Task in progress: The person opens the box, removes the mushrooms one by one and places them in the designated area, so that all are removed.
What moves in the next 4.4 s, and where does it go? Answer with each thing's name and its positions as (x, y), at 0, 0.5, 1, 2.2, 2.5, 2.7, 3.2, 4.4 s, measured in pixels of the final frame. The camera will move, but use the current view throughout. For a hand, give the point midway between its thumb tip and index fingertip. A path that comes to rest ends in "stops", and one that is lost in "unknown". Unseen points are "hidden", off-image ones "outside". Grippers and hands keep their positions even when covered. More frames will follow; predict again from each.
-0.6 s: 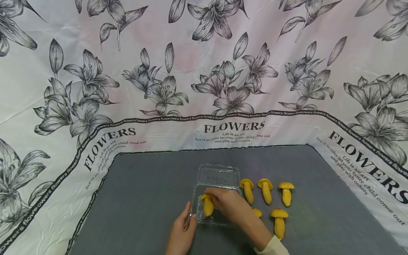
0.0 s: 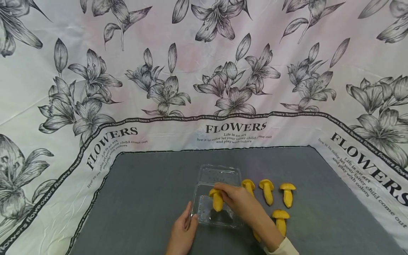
yellow mushroom: (217, 200) (231, 197) (244, 197) (275, 203) (283, 206) (291, 209) (301, 216) (299, 221)
right hand: (220, 189) (233, 188) (247, 188) (278, 194) (287, 196) (294, 199) (304, 206) (299, 210)

